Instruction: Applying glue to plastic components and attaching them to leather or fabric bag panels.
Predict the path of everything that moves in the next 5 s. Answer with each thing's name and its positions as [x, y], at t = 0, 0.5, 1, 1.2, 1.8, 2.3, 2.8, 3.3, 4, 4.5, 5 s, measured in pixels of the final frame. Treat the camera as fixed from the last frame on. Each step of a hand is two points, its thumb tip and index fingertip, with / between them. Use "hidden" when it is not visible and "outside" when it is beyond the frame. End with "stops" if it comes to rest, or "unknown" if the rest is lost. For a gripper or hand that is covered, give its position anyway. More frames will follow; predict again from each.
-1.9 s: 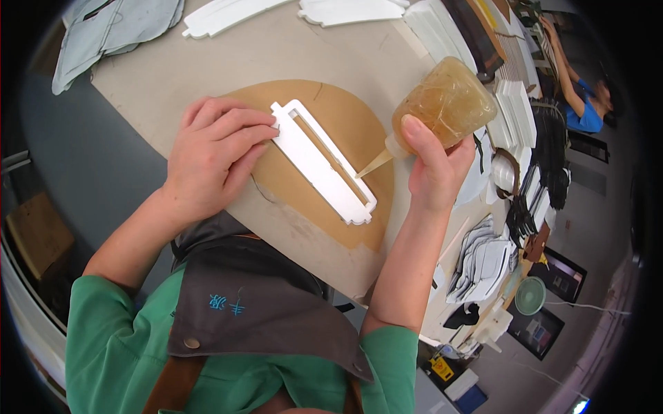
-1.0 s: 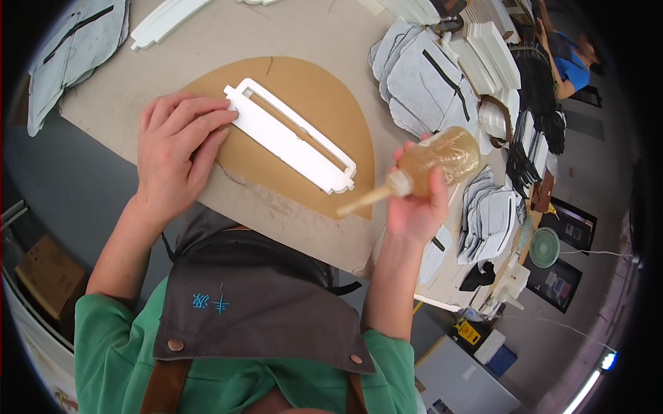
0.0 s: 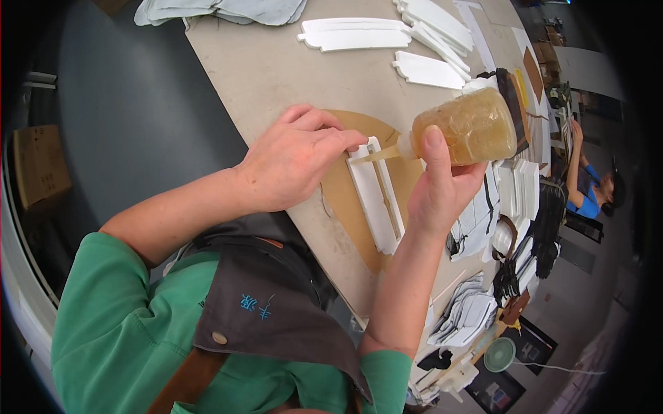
amber glue squeeze bottle: [461, 129] [453, 124] [456, 142] [455, 145] [454, 189] [483, 365] [417, 355] stops
white slotted plastic frame: [375, 197] [374, 198] [374, 197] [374, 197] [374, 196] [375, 197] [386, 209] [387, 204] [383, 206] [385, 200] [317, 6]
left hand: [331, 152]/[359, 142] [330, 152]/[359, 141] [331, 150]/[358, 142] [327, 149]/[356, 142] [327, 145]/[353, 141] [319, 144]/[334, 137] [339, 188]/[342, 182] [363, 231]/[384, 230] [378, 226]/[384, 221] [372, 229]/[385, 228] outside
right hand: [429, 128]/[469, 115] [422, 124]/[459, 109] [430, 145]/[456, 126] [429, 150]/[453, 129] [430, 199]/[453, 173] [484, 371]/[486, 344] [427, 350]/[444, 351] [371, 254]/[377, 256] [363, 255]/[378, 244] [356, 253]/[377, 240] [371, 247]/[379, 237]

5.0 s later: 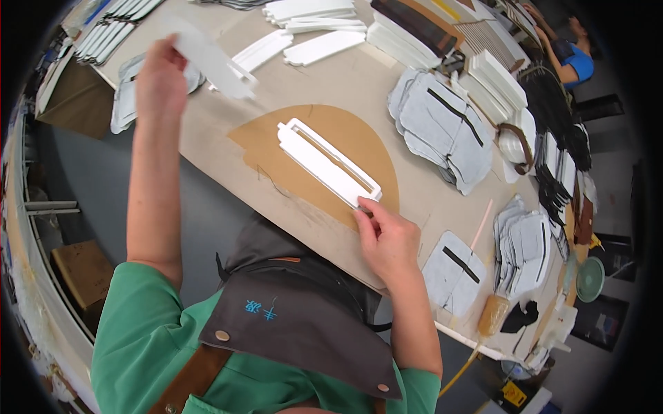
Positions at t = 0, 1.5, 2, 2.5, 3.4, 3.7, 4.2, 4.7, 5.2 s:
white slotted plastic frame: [214, 62] [491, 278] [478, 268] [468, 261] [467, 258] [466, 259] [467, 258] [472, 261] [467, 261]
left hand: [171, 40]/[182, 33] [450, 223]/[453, 203] [444, 231]/[434, 229] [438, 229]/[430, 225] [435, 231]/[430, 231] [436, 231]/[431, 228] [434, 232]/[436, 226] [457, 261]/[468, 261] [454, 271]/[465, 267]
right hand: [359, 216]/[363, 203] [502, 296]/[503, 295] [486, 282]/[489, 282] [475, 274]/[478, 275] [473, 275]/[477, 278] [473, 275]/[477, 279] [473, 275]/[478, 278] [471, 273]/[476, 276] [478, 278]/[485, 275]

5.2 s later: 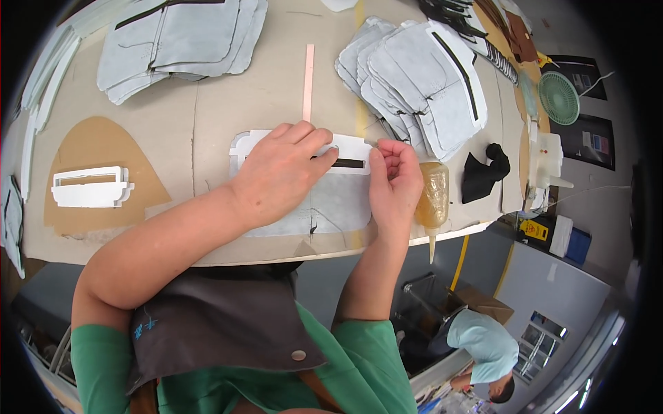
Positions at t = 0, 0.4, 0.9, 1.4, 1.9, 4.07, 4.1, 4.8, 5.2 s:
white slotted plastic frame: [309, 152] [306, 152] [306, 152] [302, 152] [296, 151] [293, 156] [293, 156] [299, 152] [303, 149]
left hand: [315, 170]/[331, 156] [313, 172]/[330, 153] [313, 171]/[331, 154] [311, 171]/[328, 147] [234, 189]/[240, 174] [237, 179]/[235, 160] [238, 175]/[238, 154] [231, 167]/[247, 143] [293, 179]/[328, 158]
right hand: [374, 155]/[381, 145] [370, 155]/[376, 146] [373, 167]/[384, 148] [370, 172]/[377, 145] [315, 174]/[319, 141] [277, 167]/[262, 138] [277, 167]/[262, 138] [340, 158]/[347, 126] [346, 152]/[344, 126]

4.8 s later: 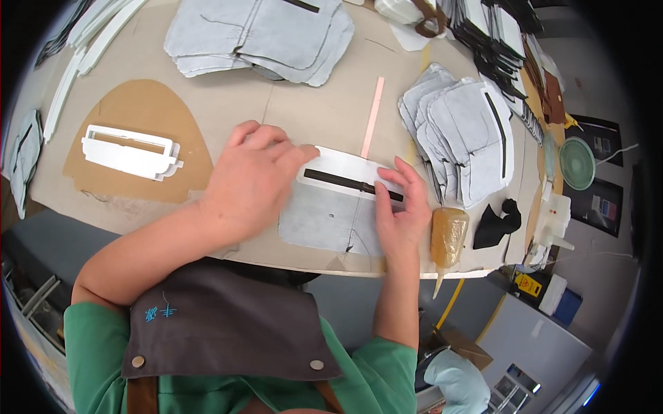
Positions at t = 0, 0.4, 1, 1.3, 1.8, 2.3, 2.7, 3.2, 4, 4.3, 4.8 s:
left hand: [287, 172]/[310, 154] [341, 197]/[377, 186] [356, 187]/[380, 179] [367, 194]/[385, 185] [366, 195]/[385, 184] [367, 195]/[385, 184] [360, 198]/[386, 193] [364, 206]/[385, 205] [323, 222]/[346, 197] [311, 216]/[328, 196] [300, 202]/[318, 195]
right hand: [381, 187]/[396, 161] [389, 183]/[394, 160] [402, 207]/[414, 183] [399, 206]/[414, 187] [400, 208]/[421, 184] [399, 204]/[419, 186] [400, 208]/[419, 182] [400, 209]/[421, 179] [372, 199]/[386, 184] [375, 203]/[391, 188] [381, 186]/[395, 161]

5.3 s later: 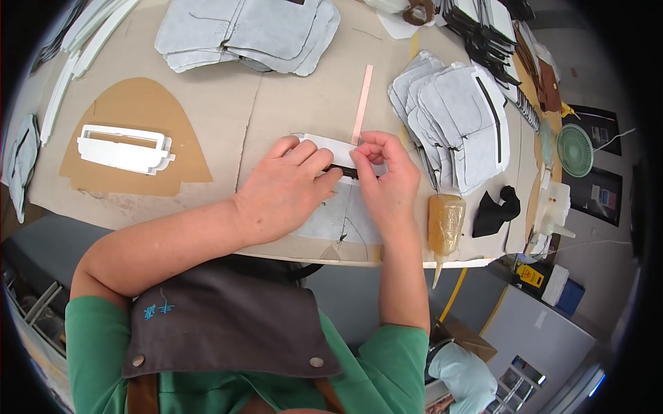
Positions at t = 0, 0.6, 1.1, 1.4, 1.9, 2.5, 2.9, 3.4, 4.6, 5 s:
left hand: [323, 195]/[333, 176] [323, 200]/[338, 176] [319, 187]/[341, 161] [348, 195]/[368, 170] [346, 199]/[366, 168] [348, 194]/[374, 174] [340, 189]/[360, 167] [285, 166]/[301, 152] [281, 172]/[298, 149] [278, 181]/[280, 177]
right hand: [358, 154]/[365, 139] [365, 159]/[372, 143] [393, 174]/[403, 159] [392, 170]/[401, 154] [404, 194]/[415, 169] [399, 197]/[414, 172] [402, 188]/[416, 168] [376, 185]/[388, 159] [322, 183]/[321, 159] [317, 168]/[311, 140]

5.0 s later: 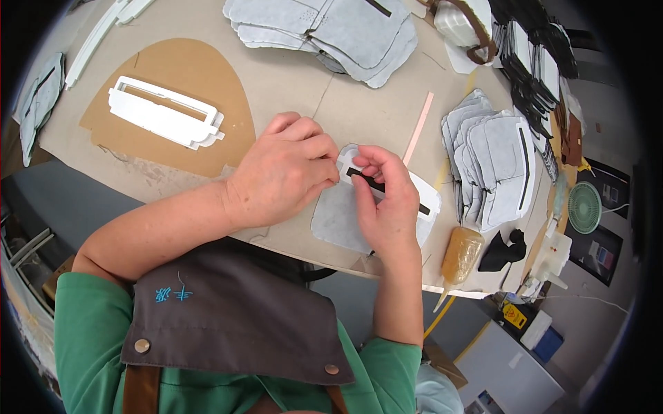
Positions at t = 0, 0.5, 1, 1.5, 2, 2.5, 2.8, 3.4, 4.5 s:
white slotted plastic frame: [387, 182] [386, 181] [392, 181] [389, 182] [384, 180] [385, 178] [388, 177] [416, 186] [432, 172]
grey fabric panel with black zipper: [360, 207] [360, 207] [360, 207] [360, 207] [360, 207] [360, 207] [361, 200] [371, 191] [390, 173]
left hand: [323, 184]/[328, 181] [319, 183]/[331, 179] [329, 185]/[343, 179] [357, 229]/[390, 206] [375, 216]/[402, 200] [377, 213]/[407, 192] [386, 208]/[415, 186] [391, 180]/[420, 151] [412, 134]/[418, 116]
right hand: [361, 179]/[365, 152] [370, 186]/[381, 154] [410, 209]/[430, 183] [412, 214]/[427, 197] [429, 218]/[443, 202] [429, 205]/[446, 190] [425, 199]/[443, 184] [450, 199]/[462, 183] [462, 212]/[475, 202]

